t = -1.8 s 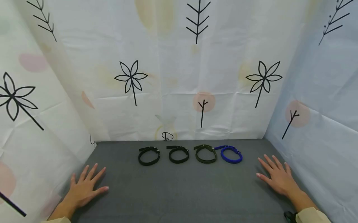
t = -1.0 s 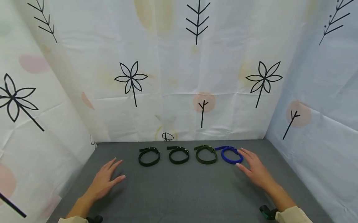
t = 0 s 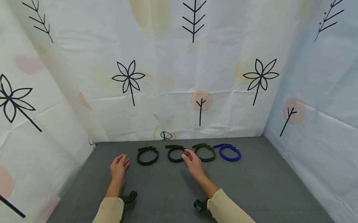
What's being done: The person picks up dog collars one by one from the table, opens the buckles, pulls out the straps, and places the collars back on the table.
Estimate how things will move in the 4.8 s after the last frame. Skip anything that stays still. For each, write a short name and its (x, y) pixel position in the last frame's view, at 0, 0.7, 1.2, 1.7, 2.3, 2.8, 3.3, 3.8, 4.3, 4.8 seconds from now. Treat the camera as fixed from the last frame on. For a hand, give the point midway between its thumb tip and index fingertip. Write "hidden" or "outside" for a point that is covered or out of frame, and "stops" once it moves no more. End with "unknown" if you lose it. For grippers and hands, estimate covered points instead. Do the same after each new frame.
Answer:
black dog collar: (148, 155) (148, 155) (149, 157) (150, 156) (158, 154) (166, 160) (176, 172) (179, 176) (179, 180) (179, 180)
left hand: (123, 156) (134, 155) (138, 158) (140, 159) (147, 158) (155, 161) (163, 169) (168, 173) (178, 177) (178, 176)
right hand: (182, 153) (160, 154) (155, 154) (159, 153) (169, 152) (179, 156) (185, 167) (183, 171) (180, 175) (181, 174)

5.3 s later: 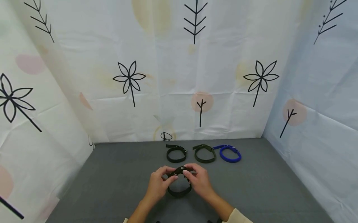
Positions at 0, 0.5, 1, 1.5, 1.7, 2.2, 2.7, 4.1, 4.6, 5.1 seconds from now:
black dog collar: (180, 181) (176, 181) (178, 182) (179, 181) (179, 180) (181, 178) (181, 174) (180, 168) (181, 165) (183, 167)
right hand: (182, 171) (179, 171) (179, 172) (182, 169) (183, 167) (182, 165) (182, 166) (180, 166) (189, 159) (194, 157)

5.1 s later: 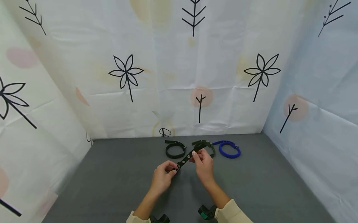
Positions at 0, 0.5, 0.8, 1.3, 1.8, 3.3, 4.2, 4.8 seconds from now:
black dog collar: (182, 164) (182, 165) (181, 165) (179, 166) (177, 167) (176, 174) (175, 175) (178, 179)
left hand: (175, 170) (178, 172) (177, 168) (174, 166) (173, 164) (171, 164) (167, 162) (170, 165)
right hand: (192, 154) (193, 152) (193, 152) (188, 154) (182, 157) (179, 171) (185, 173) (182, 168)

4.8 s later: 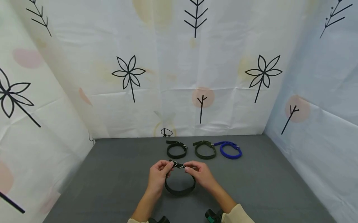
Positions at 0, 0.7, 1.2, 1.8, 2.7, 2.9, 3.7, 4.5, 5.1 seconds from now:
black dog collar: (180, 179) (179, 180) (177, 189) (179, 173) (183, 164) stops
left hand: (171, 165) (168, 163) (157, 157) (137, 154) (143, 159) (145, 162) (145, 164) (158, 152) (167, 149)
right hand: (184, 168) (185, 170) (197, 169) (217, 161) (230, 160) (229, 161) (228, 164) (214, 151) (189, 150)

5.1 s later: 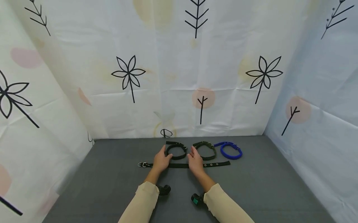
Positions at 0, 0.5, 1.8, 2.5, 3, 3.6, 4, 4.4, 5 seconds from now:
black dog collar: (176, 151) (175, 153) (181, 169) (181, 173) stops
left hand: (167, 150) (166, 153) (173, 165) (180, 170) (180, 166) (177, 166) (177, 165) (179, 167) (179, 167)
right hand: (189, 151) (187, 151) (185, 164) (184, 168) (183, 167) (183, 164) (183, 163) (182, 165) (188, 163)

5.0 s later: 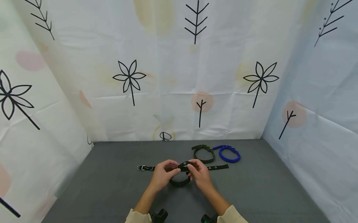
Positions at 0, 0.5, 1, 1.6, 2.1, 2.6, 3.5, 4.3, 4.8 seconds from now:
black dog collar: (181, 174) (182, 176) (183, 175) (183, 172) (184, 171) (187, 167) stops
left hand: (178, 169) (180, 172) (181, 171) (180, 169) (180, 169) (183, 172) stops
right hand: (187, 165) (185, 168) (188, 169) (190, 163) stops

